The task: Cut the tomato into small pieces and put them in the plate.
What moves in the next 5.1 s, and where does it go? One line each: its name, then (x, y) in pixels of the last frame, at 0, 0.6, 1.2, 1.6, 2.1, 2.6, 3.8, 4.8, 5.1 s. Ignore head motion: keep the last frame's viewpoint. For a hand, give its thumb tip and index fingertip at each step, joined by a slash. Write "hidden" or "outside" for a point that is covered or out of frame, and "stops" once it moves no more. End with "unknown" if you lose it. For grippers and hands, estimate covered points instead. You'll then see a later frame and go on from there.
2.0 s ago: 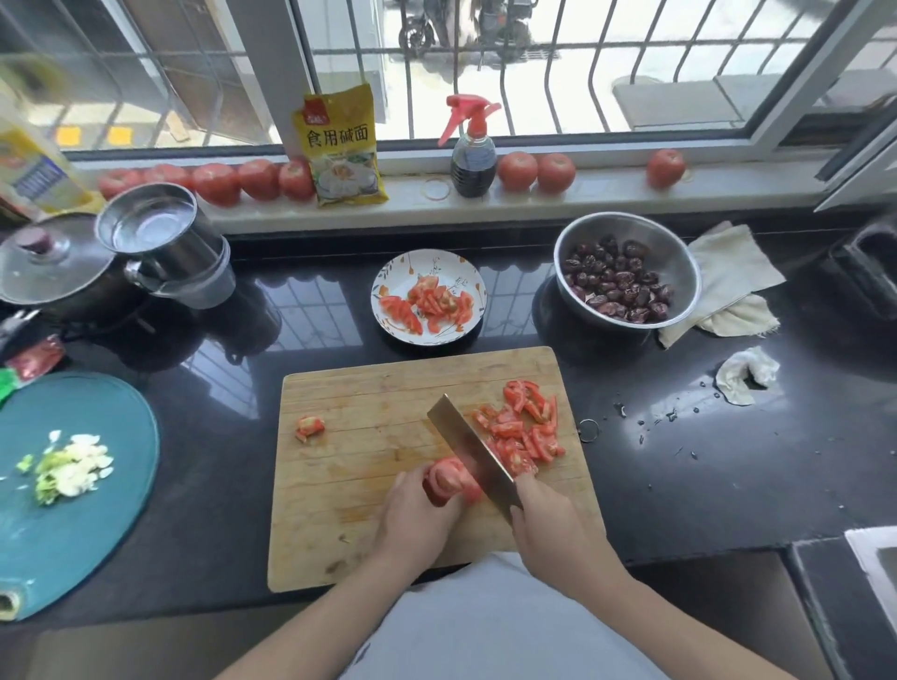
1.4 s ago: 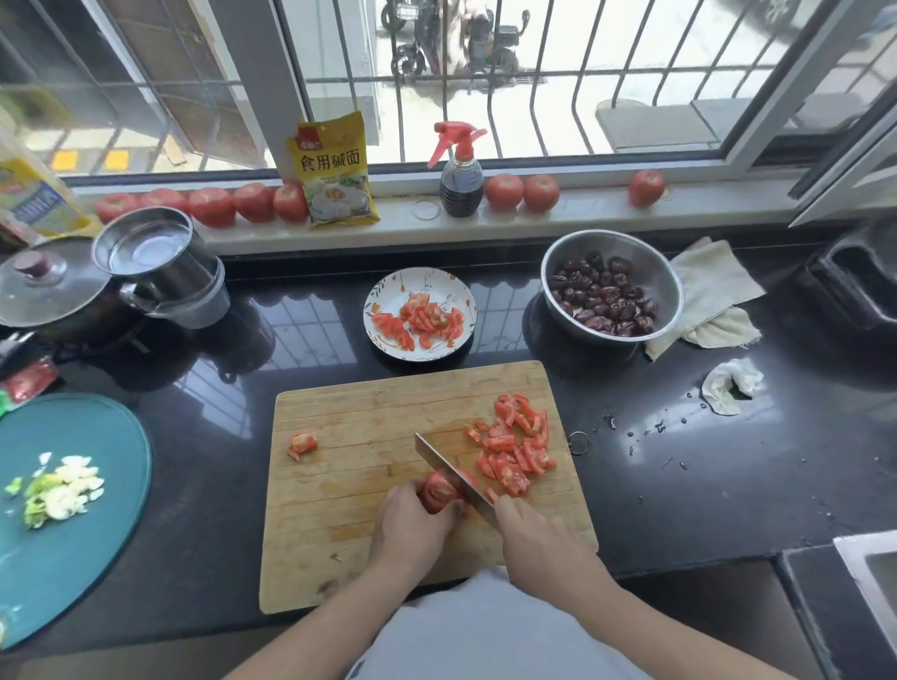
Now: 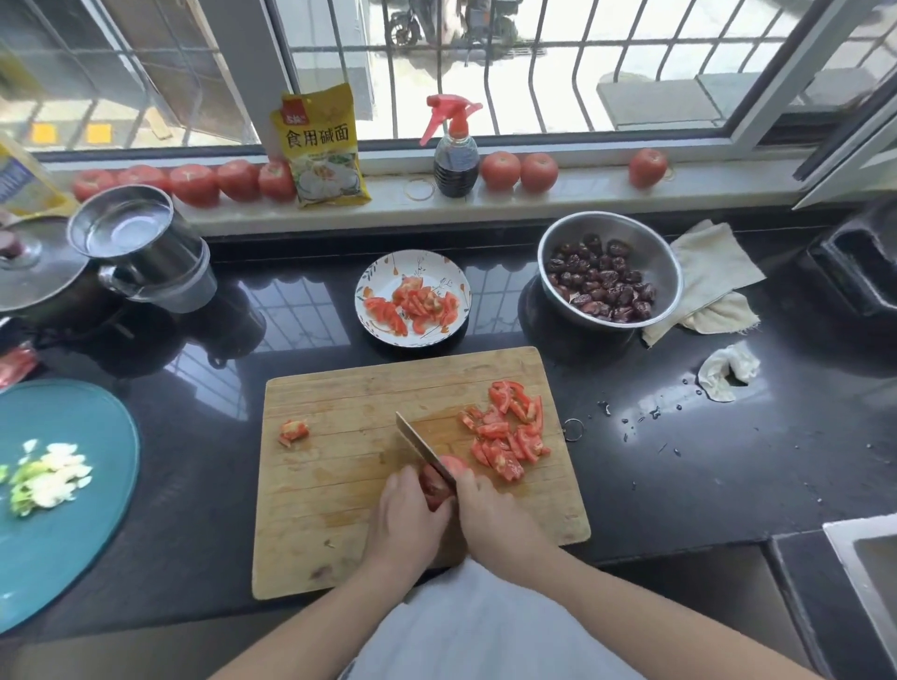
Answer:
steel cleaver: (428, 453) (478, 443) (490, 480) (485, 452) (482, 460) (442, 431) (468, 467) (477, 450) (479, 444)
large tomato piece: (439, 481) (371, 485) (358, 497) stops
tomato wedge: hidden (456, 473) (441, 483) (431, 490) (449, 481) (448, 483) (440, 488) stops
left hand: (451, 487)/(428, 488) (377, 496)/(367, 460) (415, 492)/(439, 434) (421, 503)/(416, 450) (447, 494)/(441, 474) (442, 490)/(440, 475) (436, 492)/(435, 479) stops
right hand: (473, 507)/(464, 477) (511, 490)/(520, 498) (535, 532)/(542, 539) (531, 499)/(527, 505) (539, 522)/(529, 523) (487, 492)/(475, 478) (530, 536)/(508, 533) (536, 517)/(521, 514) (531, 511)/(516, 503)

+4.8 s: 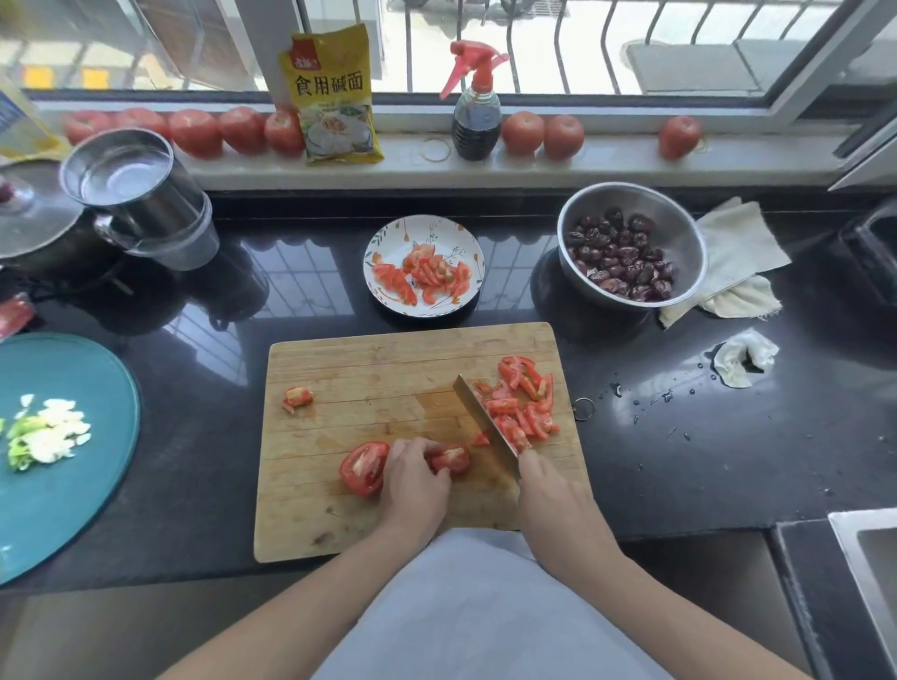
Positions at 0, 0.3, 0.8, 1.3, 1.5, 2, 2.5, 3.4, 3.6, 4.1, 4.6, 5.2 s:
steel cleaver: (488, 425) (489, 419) (486, 425) (453, 409) (478, 405) (484, 416) (443, 396) (485, 416) (475, 437) (444, 406) (460, 396) (478, 416)
tomato wedge: (450, 460) (449, 460) (449, 460) (450, 460) (450, 461) (451, 461) (449, 462) (451, 458) (457, 453) (452, 454) (459, 453) (467, 451)
left hand: (439, 462)/(440, 446) (438, 464)/(439, 447) (442, 461)/(438, 445) (440, 467)/(439, 452) (441, 467)/(440, 452) (441, 468)/(441, 453) (444, 467)/(440, 453) (449, 464)/(445, 450) (457, 460)/(448, 450) (453, 457)/(444, 456) (454, 464)/(451, 453) (475, 457)/(467, 437)
right hand: (544, 495)/(531, 491) (539, 488)/(526, 480) (528, 487)/(525, 494) (493, 471)/(481, 453) (513, 462)/(515, 465) (534, 480)/(516, 478) (471, 462)/(470, 447) (529, 475)/(526, 481) (540, 510)/(517, 504) (482, 470)/(474, 462) (497, 455)/(485, 451) (517, 477)/(505, 472)

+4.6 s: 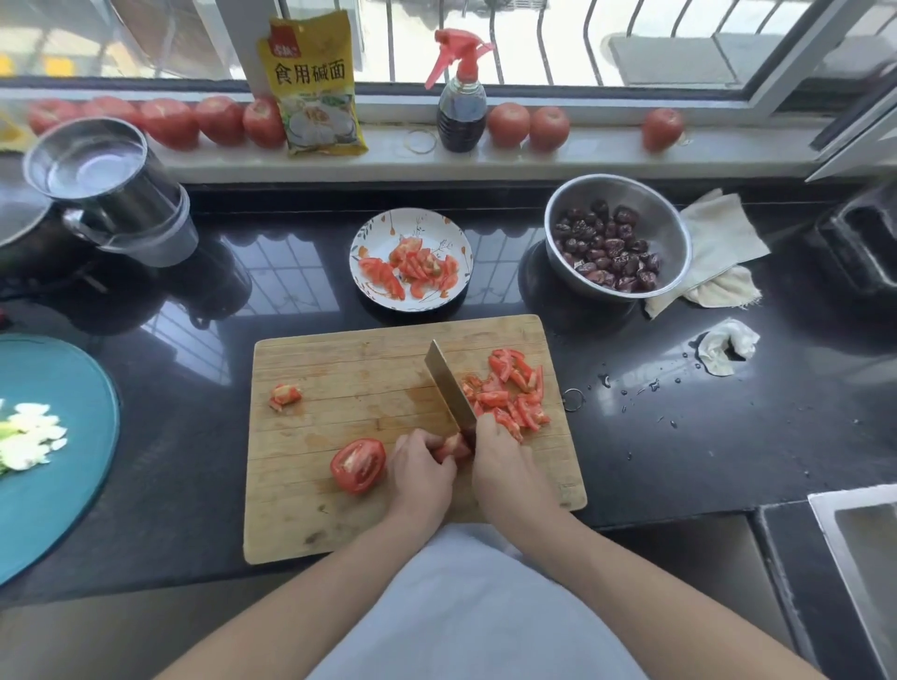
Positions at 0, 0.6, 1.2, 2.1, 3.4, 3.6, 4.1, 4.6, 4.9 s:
steel cleaver: (451, 390) (470, 409) (464, 398) (453, 433) (461, 454) (418, 397) (450, 401) (443, 439) (452, 452)
tomato wedge: (451, 447) (459, 445) (441, 449) (440, 449) (438, 448) (433, 446) (438, 449) (437, 455) (438, 457)
left hand: (446, 458)/(443, 448) (467, 450)/(458, 431) (448, 459)/(435, 438) (445, 452)/(434, 445) (444, 450)/(437, 445) (445, 448)/(437, 446) (442, 451)/(439, 448) (434, 453)/(429, 446) (436, 450)/(431, 446)
right hand: (489, 448)/(478, 444) (510, 469)/(498, 465) (500, 453)/(497, 455) (503, 500)/(488, 488) (518, 513)/(501, 505) (460, 464)/(453, 442) (487, 452)/(481, 450) (504, 508)/(482, 495) (508, 515)/(492, 505)

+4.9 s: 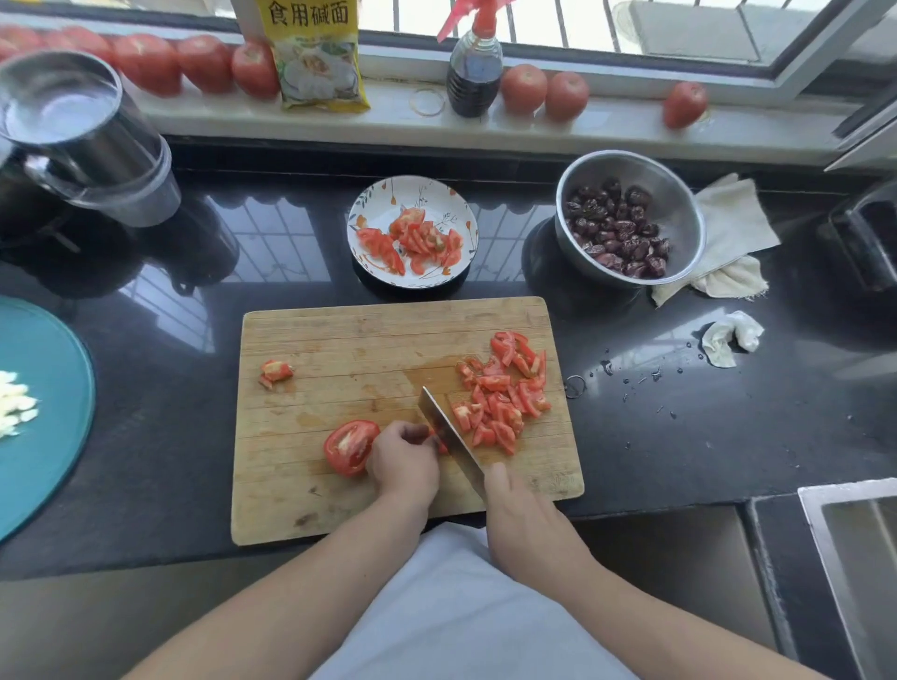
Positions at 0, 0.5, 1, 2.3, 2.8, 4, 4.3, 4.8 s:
steel cleaver: (453, 439) (432, 412) (468, 410) (443, 418) (424, 383) (444, 420) (442, 419) (414, 386)
large tomato piece: (350, 447) (350, 447) (350, 447) (432, 439) (432, 436) (427, 442) (428, 442) (421, 447)
left hand: (434, 435)/(429, 430) (428, 436)/(432, 435) (438, 423)/(437, 416) (438, 446)/(422, 435) (439, 427)/(432, 426) (433, 425)/(428, 430) (432, 427)/(431, 432) (415, 439)/(412, 435)
right hand: (508, 505)/(493, 495) (487, 485)/(470, 467) (509, 477)/(506, 485) (516, 483)/(495, 478) (474, 451)/(462, 435) (509, 483)/(494, 485) (502, 484)/(486, 472) (464, 458)/(453, 439)

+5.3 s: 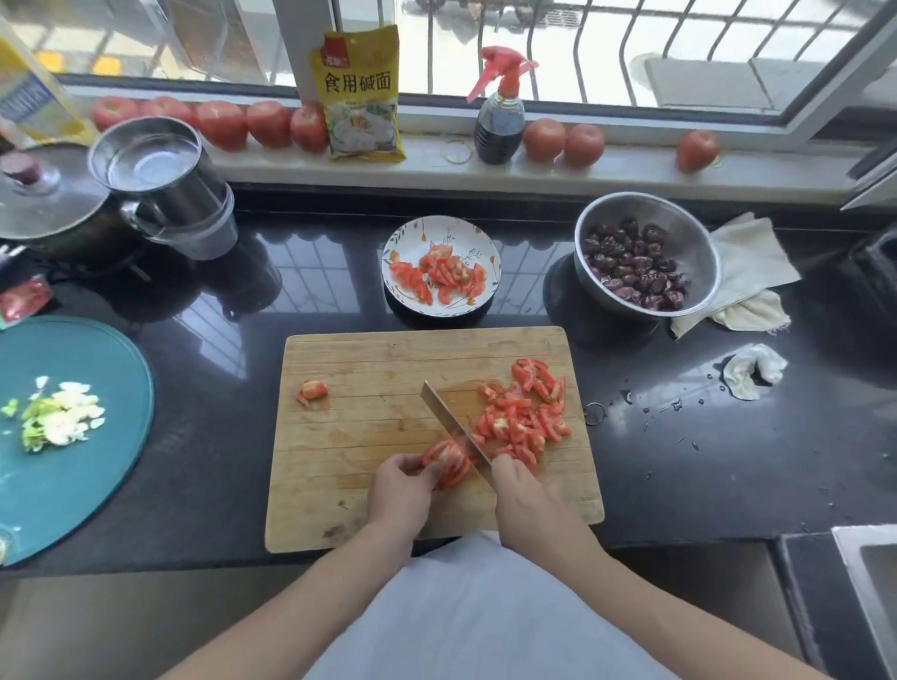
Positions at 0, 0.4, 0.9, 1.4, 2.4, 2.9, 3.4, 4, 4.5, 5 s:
steel cleaver: (457, 430) (460, 437) (461, 441) (430, 400) (456, 444) (447, 438) (454, 420) (450, 445) (428, 423) (435, 421)
right hand: (517, 497)/(502, 491) (523, 496)/(506, 494) (524, 498)/(506, 495) (472, 458)/(465, 449) (522, 505)/(503, 503) (509, 513)/(489, 493) (510, 488)/(488, 465) (510, 505)/(495, 500) (487, 493)/(469, 472) (487, 494)/(472, 473)

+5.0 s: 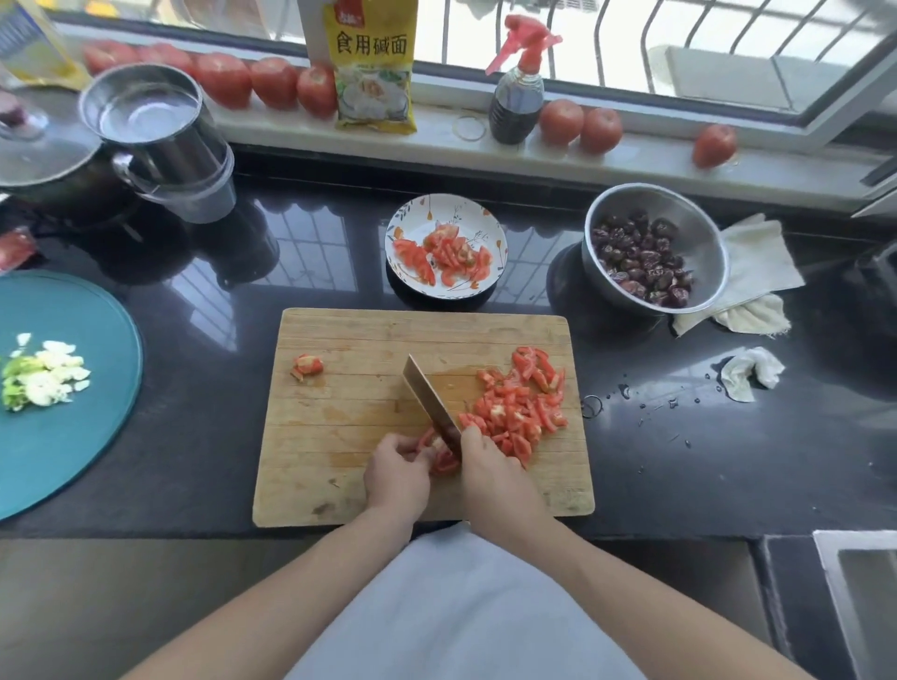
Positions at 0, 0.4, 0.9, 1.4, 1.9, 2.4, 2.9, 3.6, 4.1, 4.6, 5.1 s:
steel cleaver: (433, 404) (451, 433) (457, 448) (461, 455) (454, 454) (465, 431) (442, 444) (437, 447) (465, 416) (440, 453) (420, 439)
large tomato piece: (439, 451) (438, 450) (437, 450) (437, 452) (436, 454) (437, 456) (432, 455) (428, 457) (430, 460) (427, 458) (423, 464)
left hand: (436, 440)/(426, 444) (433, 438)/(423, 444) (429, 439)/(423, 443) (430, 438)/(425, 445) (430, 438)/(423, 444) (433, 443)/(431, 446) (431, 445)/(420, 447) (416, 449)/(416, 449) (423, 449)/(428, 452) (417, 455)/(416, 454) (412, 459)/(418, 457)
right hand: (481, 480)/(468, 458) (510, 495)/(498, 499) (518, 505)/(505, 504) (522, 509)/(509, 512) (511, 515)/(494, 500) (518, 500)/(499, 486) (493, 513)/(486, 502) (499, 509)/(480, 494) (514, 474)/(498, 469) (479, 522)/(484, 505) (474, 511)/(463, 491)

